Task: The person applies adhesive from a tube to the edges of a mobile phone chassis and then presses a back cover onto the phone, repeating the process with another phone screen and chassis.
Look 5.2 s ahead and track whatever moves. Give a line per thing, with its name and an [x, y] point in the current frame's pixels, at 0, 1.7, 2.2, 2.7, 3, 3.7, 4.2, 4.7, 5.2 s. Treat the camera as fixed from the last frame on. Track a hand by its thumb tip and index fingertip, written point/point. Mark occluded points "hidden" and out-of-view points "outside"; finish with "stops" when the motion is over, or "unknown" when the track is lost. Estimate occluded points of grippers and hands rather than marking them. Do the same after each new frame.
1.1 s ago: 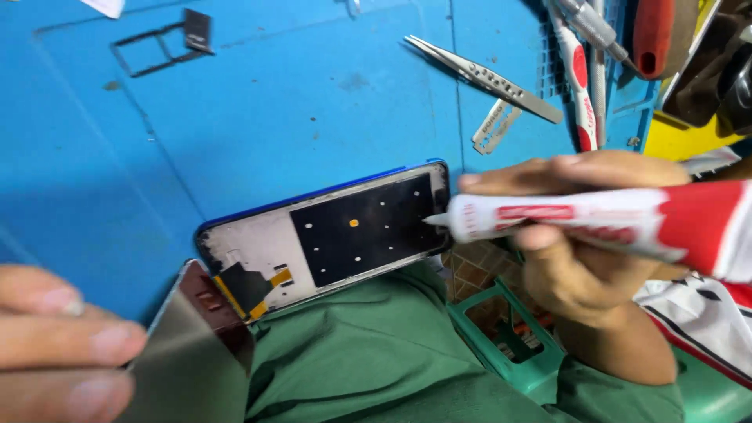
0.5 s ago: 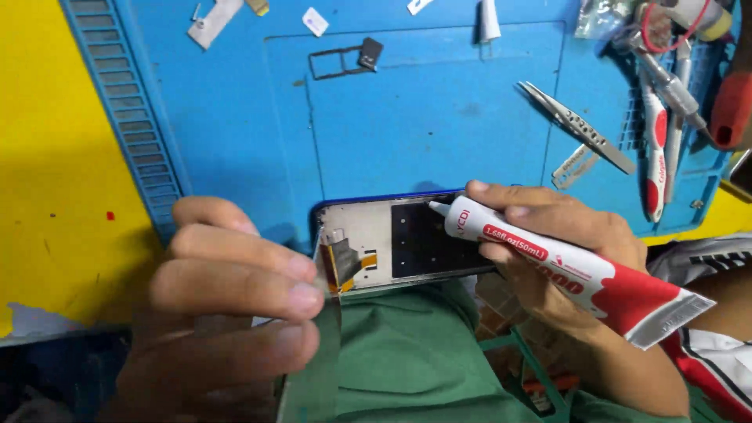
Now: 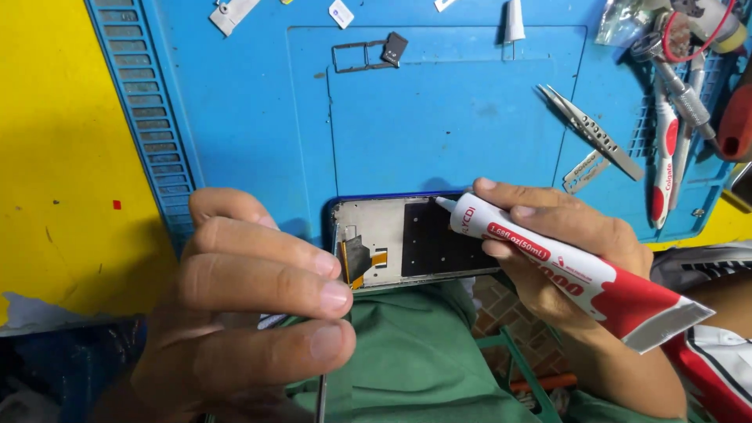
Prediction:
red and white adhesive tube: [570, 273] [623, 279] [616, 291] [598, 304] [719, 220] [736, 166] [653, 205] [273, 201] [406, 242]
black vivo phone screen: [328, 335] hidden hidden [316, 307] [490, 277] [489, 190] [506, 256] [468, 308] [468, 308]
small white tube cap: [513, 20] [513, 20] [513, 20] [513, 20] [513, 20] [513, 20] [513, 20] [482, 75] [531, 119]
right hand: [492, 252]/[513, 217] [552, 231]/[589, 220] [548, 257]/[583, 236] [545, 291]/[563, 255] [713, 211]/[701, 179] outside/[727, 111] [683, 221]/[627, 162] [497, 103]/[530, 91] [557, 161]/[568, 118]

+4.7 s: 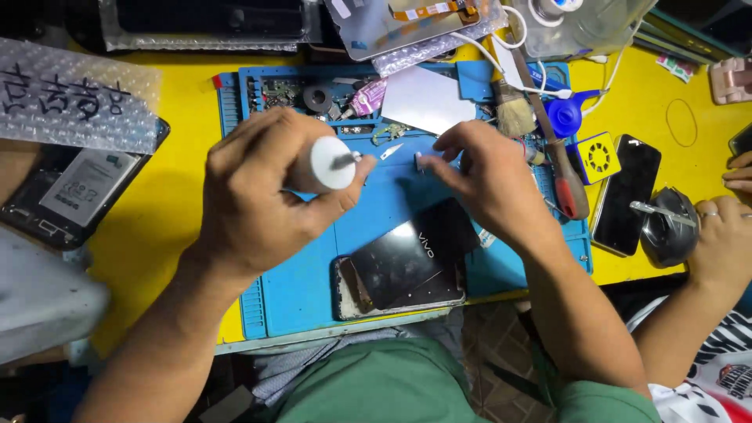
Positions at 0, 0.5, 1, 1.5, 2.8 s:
red and white adhesive tube: [320, 165] [377, 228] [384, 237] [383, 241] [384, 218]
small white tube cap: [419, 162] [444, 177] [460, 236] [453, 242] hidden
left hand: [374, 166]/[330, 155] [388, 225]/[366, 222] [401, 232]/[376, 228] [401, 245]/[383, 233] [390, 243]/[392, 188]
right hand: [420, 167]/[436, 160] [444, 181]/[442, 161] [464, 236]/[478, 218] [458, 242]/[472, 226] [444, 218]/[442, 231]

